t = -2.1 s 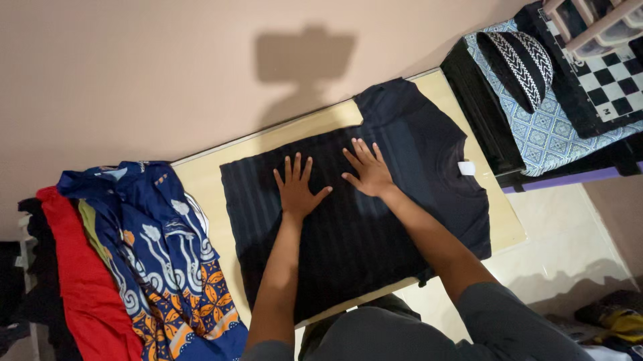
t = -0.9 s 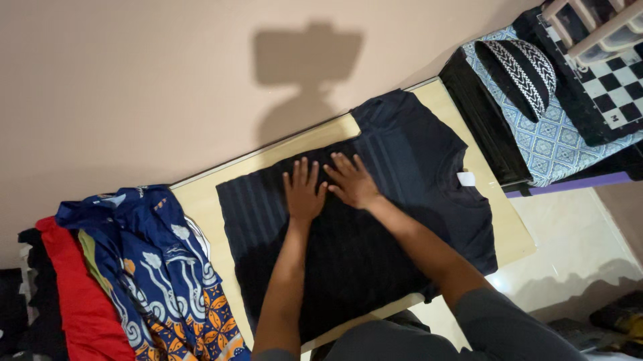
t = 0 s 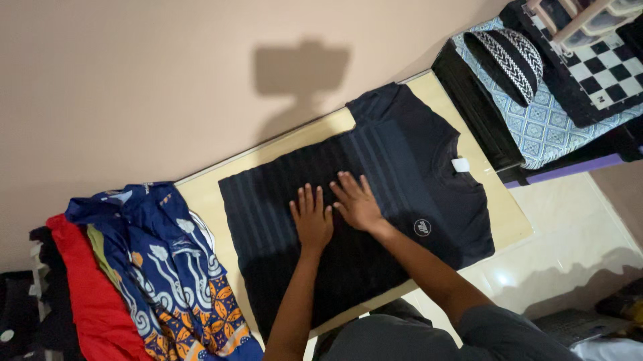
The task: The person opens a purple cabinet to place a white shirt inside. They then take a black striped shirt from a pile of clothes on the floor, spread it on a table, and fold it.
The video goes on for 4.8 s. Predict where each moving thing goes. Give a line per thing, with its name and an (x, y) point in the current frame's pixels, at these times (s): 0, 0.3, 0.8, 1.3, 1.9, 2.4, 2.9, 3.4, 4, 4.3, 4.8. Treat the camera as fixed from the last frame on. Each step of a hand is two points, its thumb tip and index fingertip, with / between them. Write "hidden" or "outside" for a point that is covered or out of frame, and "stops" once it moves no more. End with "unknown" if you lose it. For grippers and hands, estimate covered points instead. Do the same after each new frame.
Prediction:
black striped T-shirt: (354, 213) (354, 213) (354, 213) (354, 213) (354, 213) (349, 202) (339, 188) (337, 191) (338, 193) (340, 202) (341, 207)
left hand: (330, 206)/(318, 186) (277, 224)/(254, 207) (334, 256)/(318, 234) (288, 311)/(262, 287) (268, 338)/(269, 331) (240, 289)/(243, 285) (240, 252)/(239, 251) (227, 250)/(225, 250) (227, 255)/(220, 250) (227, 263)/(222, 260) (231, 271)/(223, 267)
right hand: (335, 205)/(333, 182) (396, 178)/(404, 154) (345, 238)/(346, 213) (463, 208)/(505, 201) (469, 289)/(466, 287) (505, 214)/(502, 209) (458, 184)/(468, 185) (462, 190)/(470, 193) (469, 200)/(475, 201) (480, 208)/(486, 204) (486, 217)/(490, 215)

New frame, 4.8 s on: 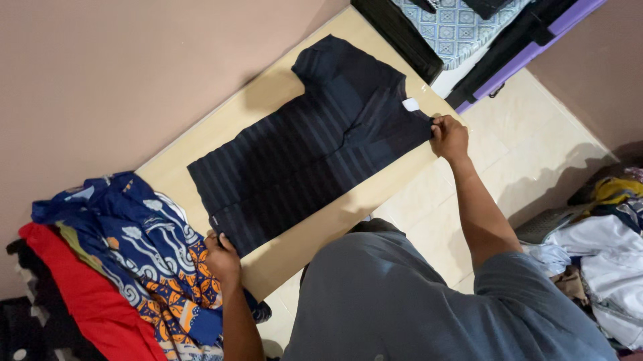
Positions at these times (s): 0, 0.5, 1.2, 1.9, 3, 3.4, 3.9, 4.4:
left hand: (221, 234)/(213, 233) (236, 206)/(225, 197) (216, 216)/(215, 216) (278, 212)/(255, 196) (258, 236)/(233, 221) (255, 230)/(226, 221) (346, 134)/(342, 127) (353, 142)/(349, 137)
right hand: (435, 126)/(438, 123) (343, 152)/(336, 143) (334, 140)/(336, 139) (330, 188)/(324, 166) (365, 163)/(371, 137) (393, 138)/(404, 115) (366, 131)/(368, 121) (398, 101)/(371, 123)

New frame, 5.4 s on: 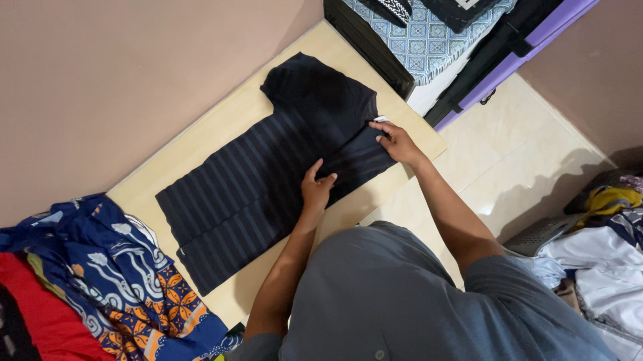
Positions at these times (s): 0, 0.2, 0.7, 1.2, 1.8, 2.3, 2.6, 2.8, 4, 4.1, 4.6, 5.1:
black striped T-shirt: (279, 175) (276, 175) (277, 176) (279, 175) (279, 172) (279, 172) (279, 172) (279, 172) (297, 190) (300, 189) (294, 186) (288, 205)
left hand: (335, 175)/(322, 159) (334, 174)/(321, 160) (326, 170)/(317, 161) (334, 171)/(324, 154) (340, 184)/(324, 159) (236, 245)/(206, 229) (233, 248)/(202, 235) (233, 249)/(201, 236) (192, 214)/(182, 211) (191, 217)/(184, 216) (176, 248)/(177, 241) (196, 253)/(193, 252)
right hand: (378, 138)/(370, 125) (378, 137)/(371, 122) (375, 137)/(370, 126) (370, 144)/(370, 125) (364, 157)/(370, 131) (363, 155)/(368, 129) (339, 166)/(346, 141) (320, 181)/(326, 156) (321, 89)/(327, 70) (320, 85)/(323, 76) (353, 90)/(350, 84) (368, 145)/(372, 139)

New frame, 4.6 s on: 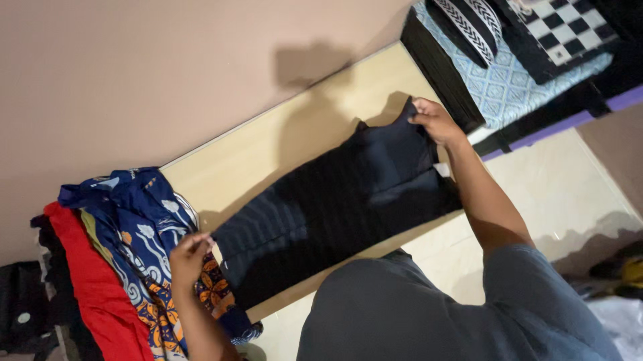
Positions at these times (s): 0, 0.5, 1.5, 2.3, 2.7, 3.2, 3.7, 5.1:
black striped T-shirt: (332, 209) (320, 225) (324, 230) (325, 227) (319, 228) (325, 224) (322, 227) (326, 215)
left hand: (207, 242)/(208, 235) (223, 247)/(220, 245) (222, 250)/(218, 235) (216, 246)/(211, 230) (215, 241)/(205, 227) (213, 238)/(207, 224) (215, 236)/(208, 222) (317, 202)/(302, 183)
right hand: (411, 122)/(409, 116) (413, 180)/(419, 174) (423, 124)/(430, 128) (431, 135)/(431, 133) (421, 135)/(426, 134) (382, 211)/(378, 204) (378, 225)/(377, 219) (329, 199)/(327, 176)

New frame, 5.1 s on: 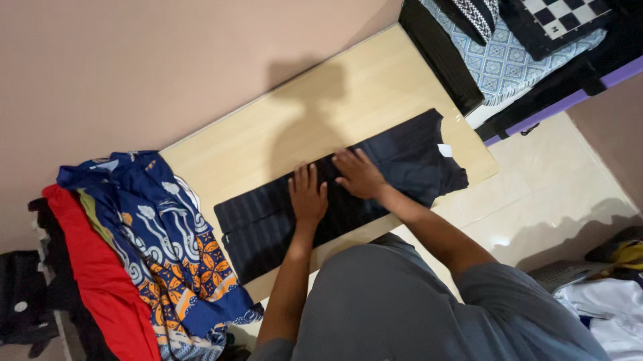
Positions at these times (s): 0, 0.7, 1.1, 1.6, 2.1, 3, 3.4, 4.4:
black striped T-shirt: (340, 196) (340, 196) (332, 206) (328, 210) (340, 207) (342, 203) (342, 199) (341, 205)
left hand: (326, 183)/(311, 164) (259, 207)/(230, 193) (326, 210)/(314, 188) (370, 210)/(377, 192) (380, 173)/(375, 168) (369, 163)/(364, 153) (373, 160)/(372, 148) (378, 177)/(374, 159)
right hand: (337, 180)/(335, 157) (399, 137)/(409, 111) (426, 178)/(445, 173) (428, 193)/(434, 184) (433, 175)/(432, 163) (425, 138)/(420, 135) (428, 135)/(424, 133) (436, 154)/(427, 138)

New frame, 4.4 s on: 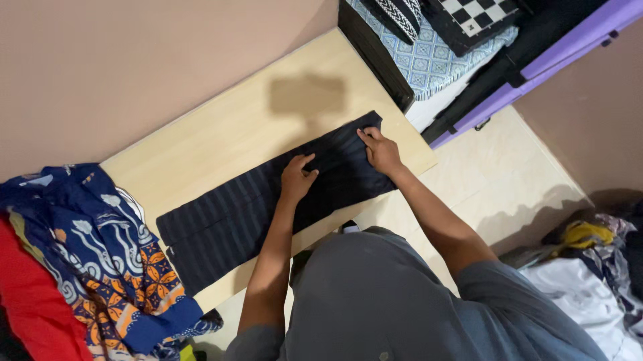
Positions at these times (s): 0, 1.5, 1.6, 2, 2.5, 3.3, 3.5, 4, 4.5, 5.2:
black striped T-shirt: (279, 201) (288, 206) (287, 204) (292, 193) (290, 174) (291, 169) (291, 170) (289, 173) (282, 182) (282, 184)
left hand: (317, 173)/(312, 155) (268, 231)/(241, 208) (270, 231)/(241, 207) (275, 229)/(241, 208) (274, 231)/(234, 223) (277, 223)/(236, 217) (277, 223)/(238, 217) (316, 150)/(299, 129) (334, 83)/(338, 78) (333, 90)/(337, 86)
right hand: (369, 147)/(358, 132) (307, 182)/(324, 148) (307, 182)/(325, 145) (310, 164)/(323, 124) (303, 137)/(304, 100) (343, 73)/(347, 71) (340, 73)/(342, 69) (339, 77)/(339, 73) (346, 79)/(344, 70) (347, 73)/(346, 66)

